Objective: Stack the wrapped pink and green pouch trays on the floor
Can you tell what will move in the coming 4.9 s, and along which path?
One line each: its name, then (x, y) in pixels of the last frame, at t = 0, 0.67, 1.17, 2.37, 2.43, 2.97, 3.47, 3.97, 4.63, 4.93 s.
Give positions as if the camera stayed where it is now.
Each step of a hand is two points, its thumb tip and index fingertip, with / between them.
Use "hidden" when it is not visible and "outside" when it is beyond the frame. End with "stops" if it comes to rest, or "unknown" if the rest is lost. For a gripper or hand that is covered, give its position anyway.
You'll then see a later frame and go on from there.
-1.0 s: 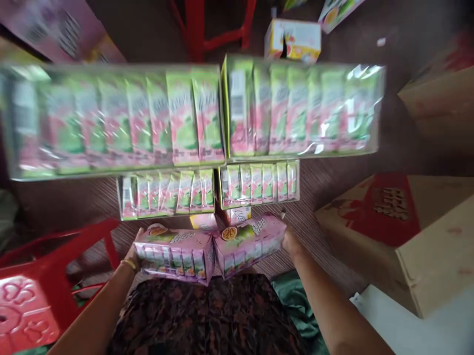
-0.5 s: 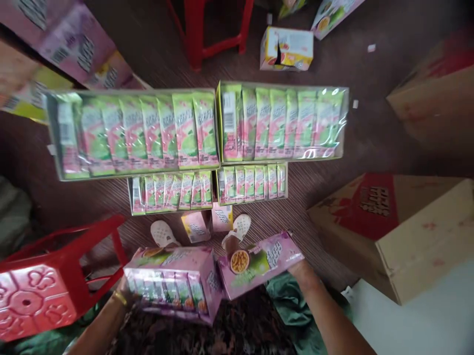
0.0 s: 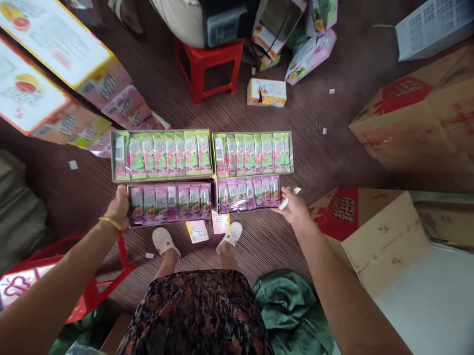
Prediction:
pink and yellow grapefruit pouch tray: (197, 231) (197, 231) (203, 228) (146, 291) (142, 268) (169, 205) (157, 219) stops
pink and yellow grapefruit pouch tray: (221, 222) (221, 222) (223, 222) (288, 246) (295, 249) (261, 195) (256, 202) stops
small white box cutter: (290, 198) (290, 212) hidden hidden (338, 251) (302, 194) (309, 171) (222, 143) (240, 109) (179, 127)
right hand: (283, 189)/(278, 190) (290, 200)/(287, 193) (215, 224)/(229, 218) unknown

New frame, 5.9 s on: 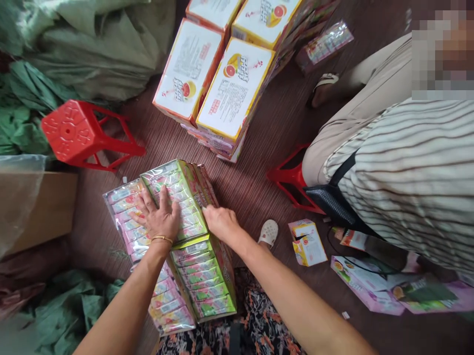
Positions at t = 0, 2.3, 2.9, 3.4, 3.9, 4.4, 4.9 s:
small white box cutter: (204, 210) hidden hidden (243, 211) (255, 267) (225, 252) (238, 237)

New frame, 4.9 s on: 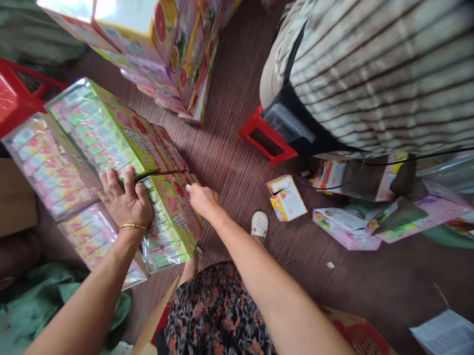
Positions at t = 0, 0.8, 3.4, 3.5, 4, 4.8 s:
small white box cutter: (189, 187) (208, 231) hidden (54, 320) outside (55, 183)
left hand: (141, 183)/(131, 167) (143, 183)/(131, 166) (81, 240)/(103, 223) (40, 276)/(91, 270) outside (49, 186)/(72, 191)
right hand: (190, 193)/(192, 198) (211, 229)/(211, 232) unknown

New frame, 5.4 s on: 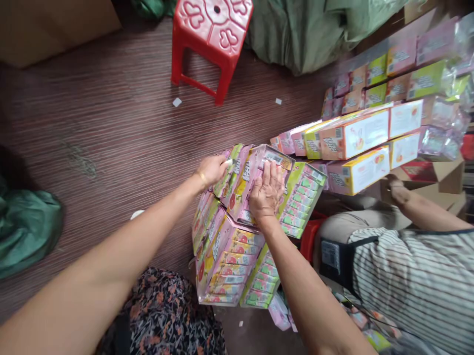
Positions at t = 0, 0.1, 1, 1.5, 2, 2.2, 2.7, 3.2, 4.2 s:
small white box cutter: (227, 163) (234, 158) (208, 181) (207, 190) (205, 188) (205, 159) (184, 198) (97, 211) (203, 277)
left hand: (227, 163)/(224, 170) (235, 160)/(232, 165) (210, 179)/(208, 183) (208, 184)/(206, 188) (207, 184)/(205, 188) (205, 162)/(204, 165) (185, 197)/(184, 202) (99, 211)/(94, 222) (203, 275)/(200, 279)
right hand: (260, 179)/(266, 161) (260, 179)/(266, 161) (257, 181)/(264, 163) (256, 182)/(263, 163) (255, 182)/(260, 162) (255, 182)/(258, 162) (255, 181)/(263, 162) (260, 218)/(268, 197) (234, 248)/(241, 228)

